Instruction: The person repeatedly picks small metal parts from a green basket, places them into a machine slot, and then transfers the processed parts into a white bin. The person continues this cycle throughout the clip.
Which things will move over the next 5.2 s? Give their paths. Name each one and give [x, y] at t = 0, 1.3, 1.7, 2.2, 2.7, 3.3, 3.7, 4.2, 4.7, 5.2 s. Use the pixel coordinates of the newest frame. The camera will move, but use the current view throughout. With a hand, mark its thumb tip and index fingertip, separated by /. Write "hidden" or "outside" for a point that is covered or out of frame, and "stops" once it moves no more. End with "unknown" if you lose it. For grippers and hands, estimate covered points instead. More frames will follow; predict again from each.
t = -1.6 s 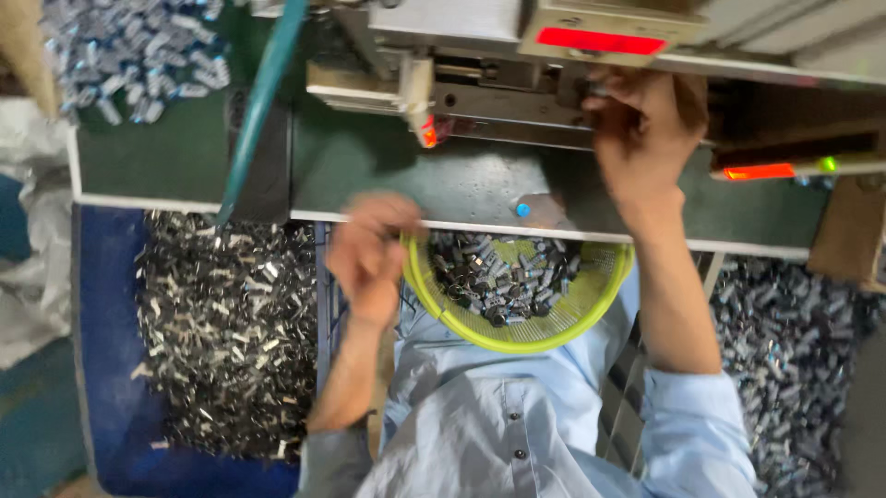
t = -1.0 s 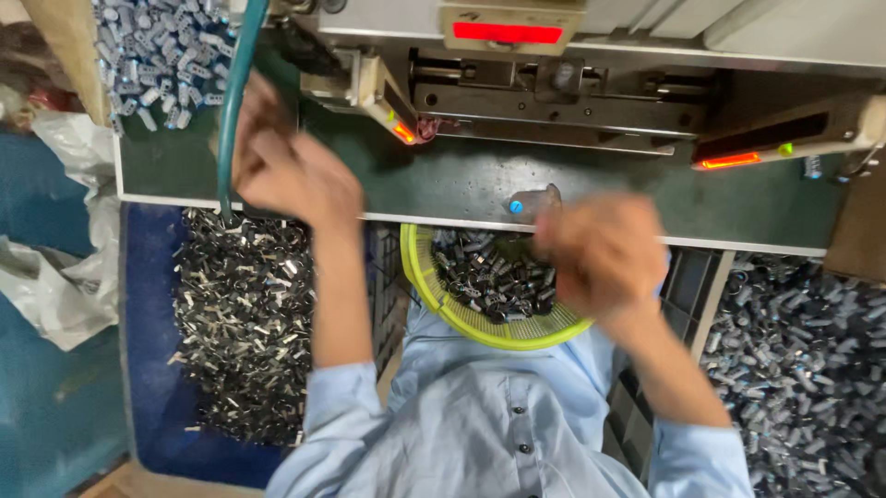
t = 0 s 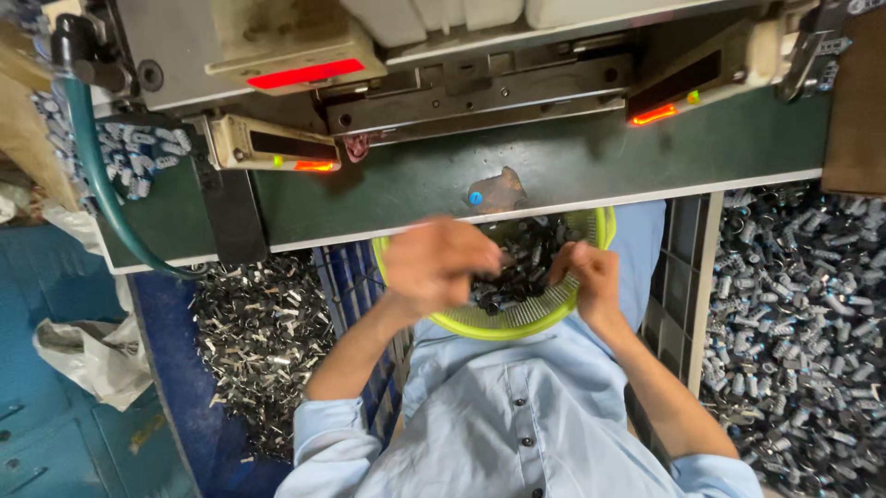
left hand: [475, 277]/[492, 261] [491, 95]/[486, 79] [510, 258]/[525, 264] [462, 229]/[458, 222] [313, 195]/[305, 201] [442, 124]/[460, 90] [430, 77]/[429, 63] [438, 97]/[436, 79] outside outside
right hand: [568, 249]/[560, 275] [514, 276]/[530, 279] [542, 279]/[550, 265] [546, 264]/[547, 256] [507, 283]/[512, 267] [505, 287]/[510, 274] [505, 286]/[508, 277] [508, 284]/[507, 275] [511, 282]/[512, 275] [503, 278]/[506, 270]

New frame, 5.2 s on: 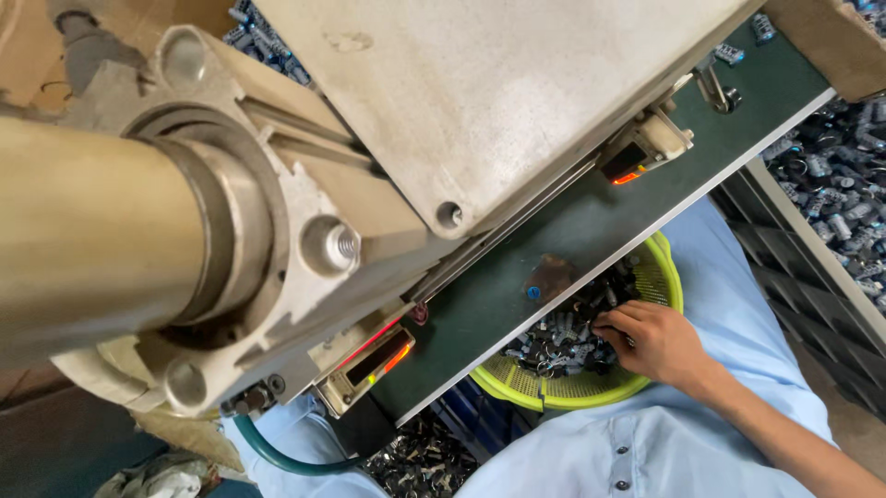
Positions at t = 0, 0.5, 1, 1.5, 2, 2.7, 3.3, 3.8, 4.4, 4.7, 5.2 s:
small grey cylindrical part with blue end: hidden hidden hidden hidden hidden hidden [611, 305] [614, 319] [639, 303] [613, 265] [488, 172]
left hand: [203, 119]/[193, 101] [221, 73]/[216, 61] [225, 71]/[223, 64] [229, 54]/[229, 50] [180, 110]/[181, 110] [198, 357]/[203, 368] [336, 464]/[308, 466] [597, 342]/[587, 344] [571, 371]/[567, 363] [569, 355]/[592, 353] [584, 344]/[595, 350]
right hand: [606, 336]/[603, 327] [604, 334]/[598, 324] [602, 332]/[599, 322] [602, 331]/[597, 321] [595, 341]/[598, 328] [597, 332]/[590, 321] [607, 331]/[598, 321] [614, 329]/[610, 311] [629, 311]/[630, 288] [602, 268]/[621, 257] [521, 189]/[501, 199]

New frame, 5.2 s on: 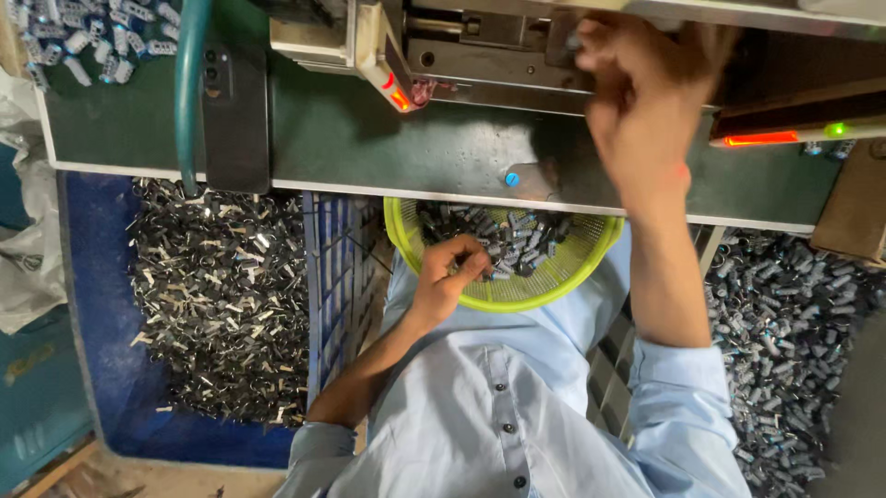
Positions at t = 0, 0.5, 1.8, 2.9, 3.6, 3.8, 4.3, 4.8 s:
small grey cylindrical part with blue end: hidden hidden hidden [516, 271] [593, 171] hidden hidden hidden
small grey cylindrical part with blue end: hidden hidden hidden hidden hidden hidden [495, 259] [516, 262]
left hand: [482, 258]/[483, 269] [491, 265]/[481, 249] [506, 251]/[501, 241] [497, 276]/[500, 265] [473, 253]/[481, 238] [467, 250]/[479, 250] [472, 262]/[464, 260] [500, 269]/[506, 262]
right hand: [615, 78]/[599, 66] [505, 264]/[514, 260] [601, 112]/[587, 104] [514, 275]/[526, 265] [587, 170]/[625, 172] [603, 64]/[600, 49] [481, 268]/[489, 240] [517, 268]/[532, 257]

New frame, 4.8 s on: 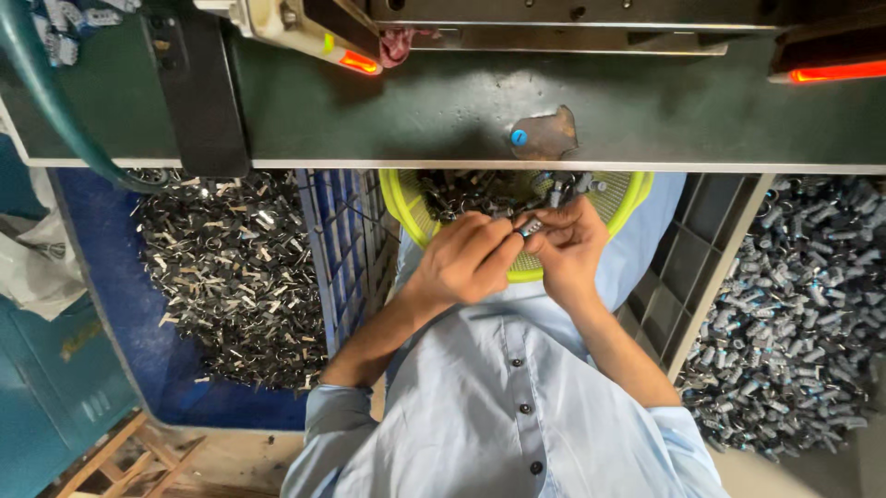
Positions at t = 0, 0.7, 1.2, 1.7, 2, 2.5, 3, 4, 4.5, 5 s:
small grey cylindrical part with blue end: hidden hidden hidden [542, 244] [575, 226] [643, 66] hidden hidden hidden hidden
left hand: [511, 238]/[517, 231] [508, 222]/[500, 208] [515, 211]/[513, 205] [529, 250]/[529, 235] [533, 263]/[536, 249] [477, 244]/[480, 259] [474, 240]/[473, 229] [398, 330]/[407, 299] [496, 233]/[490, 212] [552, 183]/[545, 188]

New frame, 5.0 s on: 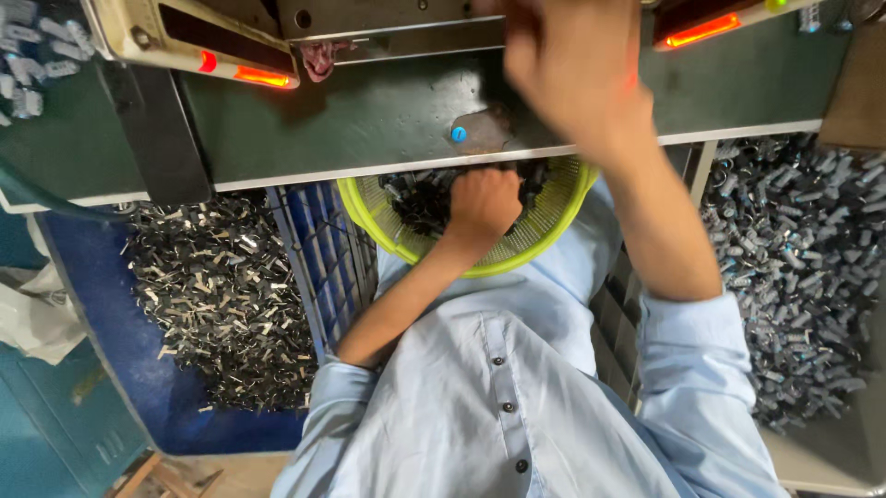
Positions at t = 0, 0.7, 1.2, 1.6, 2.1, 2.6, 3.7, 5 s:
small grey cylindrical part with blue end: hidden hidden [476, 236] [510, 234] [520, 221] [553, 107] hidden hidden
left hand: [519, 177]/[513, 183] [459, 225]/[458, 217] [465, 240]/[458, 212] [485, 246]/[478, 229] [476, 256]/[492, 242] [446, 235]/[452, 226] [468, 233]/[463, 221] [522, 194]/[520, 192]

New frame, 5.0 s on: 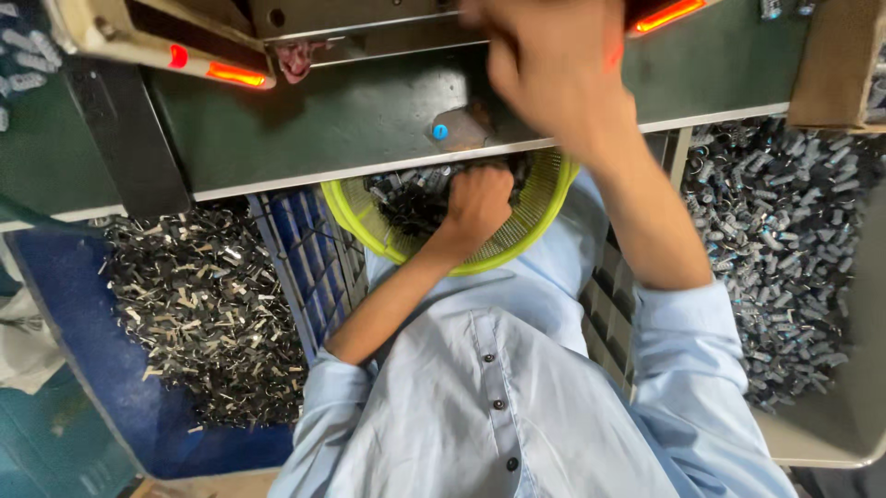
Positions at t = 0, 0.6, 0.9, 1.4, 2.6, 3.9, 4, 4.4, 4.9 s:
small grey cylindrical part with blue end: hidden [479, 244] [508, 235] [527, 199] hidden hidden hidden hidden hidden
small grey cylindrical part with blue end: hidden hidden hidden hidden hidden hidden hidden [492, 224] [512, 219]
left hand: [506, 192]/[504, 190] [473, 246]/[473, 220] [487, 240]/[494, 221] [463, 245]/[459, 239] [452, 236]/[444, 224] [501, 229]/[507, 210] [502, 219]/[508, 207] [488, 232]/[484, 206] [499, 232]/[492, 209]

